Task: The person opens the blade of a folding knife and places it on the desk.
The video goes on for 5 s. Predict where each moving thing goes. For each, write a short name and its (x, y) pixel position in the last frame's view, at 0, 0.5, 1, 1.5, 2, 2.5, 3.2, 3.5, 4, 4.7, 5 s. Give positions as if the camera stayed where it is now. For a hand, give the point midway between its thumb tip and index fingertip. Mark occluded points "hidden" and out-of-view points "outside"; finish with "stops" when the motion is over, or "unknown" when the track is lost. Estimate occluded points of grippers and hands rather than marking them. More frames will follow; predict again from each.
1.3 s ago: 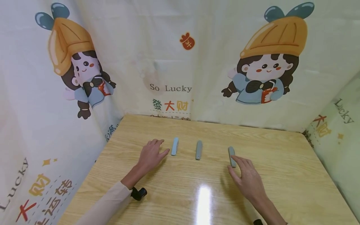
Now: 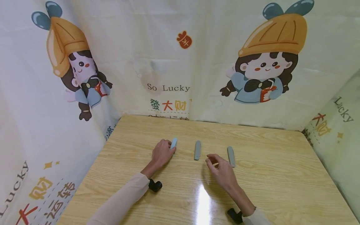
light blue folding knife: (174, 144) (175, 144) (176, 145) (179, 152) (184, 158) (189, 165) (191, 168) (192, 167) (192, 167) (194, 171) (195, 171)
left hand: (173, 147) (174, 146) (176, 145) (178, 150) (184, 158) (189, 165) (192, 168) (192, 167) (192, 166) (195, 168) (195, 168)
right hand: (207, 160) (204, 163) (201, 163) (198, 162) (196, 161) (194, 162) (194, 165) (196, 166) stops

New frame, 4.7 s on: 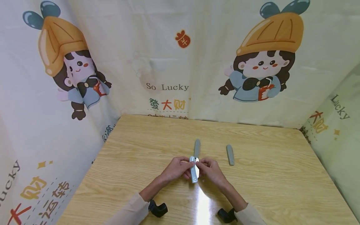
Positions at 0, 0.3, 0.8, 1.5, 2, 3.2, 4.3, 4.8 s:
light blue folding knife: (193, 169) (194, 170) (194, 170) (192, 170) (196, 174) (197, 180) stops
left hand: (194, 166) (194, 166) (193, 166) (191, 166) (195, 170) (194, 177) (192, 180) (192, 180)
right hand: (195, 165) (196, 166) (196, 166) (199, 166) (202, 168) stops

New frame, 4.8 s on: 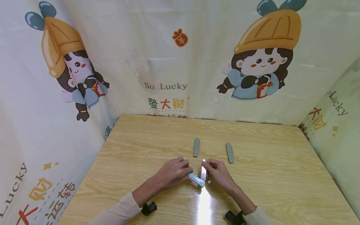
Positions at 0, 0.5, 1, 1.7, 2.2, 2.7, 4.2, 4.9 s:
light blue folding knife: (196, 179) (198, 178) (198, 177) (197, 175) (196, 171) (195, 169) (183, 144) (178, 141)
left hand: (192, 179) (192, 178) (192, 178) (191, 179) (190, 177) (189, 176) (182, 152) (177, 149)
right hand: (202, 167) (205, 166) (208, 164) (210, 163) (210, 161) (210, 162) (206, 159) (204, 171)

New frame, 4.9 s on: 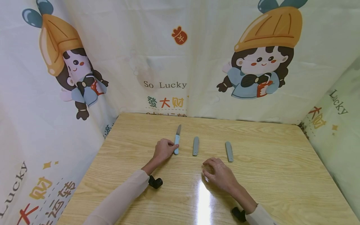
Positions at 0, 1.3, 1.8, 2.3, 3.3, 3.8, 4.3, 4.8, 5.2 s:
gray-green folding knife: (196, 146) (196, 146) (196, 143) (195, 142) (201, 148) (201, 156) stops
left hand: (177, 148) (191, 145) (195, 148) (195, 144) (202, 148) (202, 155) stops
right hand: (203, 170) (202, 169) (203, 169) (203, 169) (208, 150) (205, 154) (206, 156) stops

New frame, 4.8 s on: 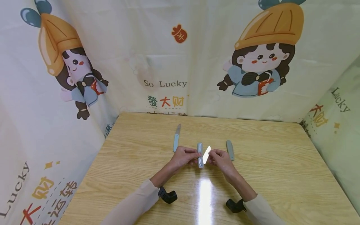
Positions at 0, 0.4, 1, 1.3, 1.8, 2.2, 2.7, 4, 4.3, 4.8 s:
gray-green folding knife: (201, 156) (202, 158) (204, 168) (205, 168) (202, 167) (200, 167) (199, 166) (198, 161) stops
left hand: (201, 156) (201, 156) (202, 165) (202, 165) (199, 164) (198, 164) (195, 163) (191, 162) stops

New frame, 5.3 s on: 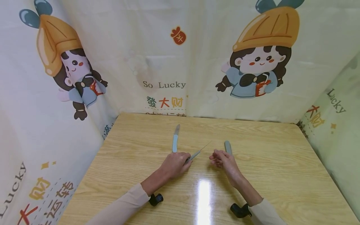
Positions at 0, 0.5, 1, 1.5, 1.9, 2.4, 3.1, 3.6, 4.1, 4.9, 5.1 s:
gray-green folding knife: (195, 155) (200, 144) stops
left hand: (191, 163) (196, 157) (198, 154) (200, 151) (199, 149) (196, 146) (196, 145) (195, 152) (196, 156) (197, 159) (197, 160)
right hand: (214, 155) (213, 157) (212, 159) (211, 160) (211, 161) (215, 159) (222, 152) (228, 148) (229, 143) (229, 147) (228, 147)

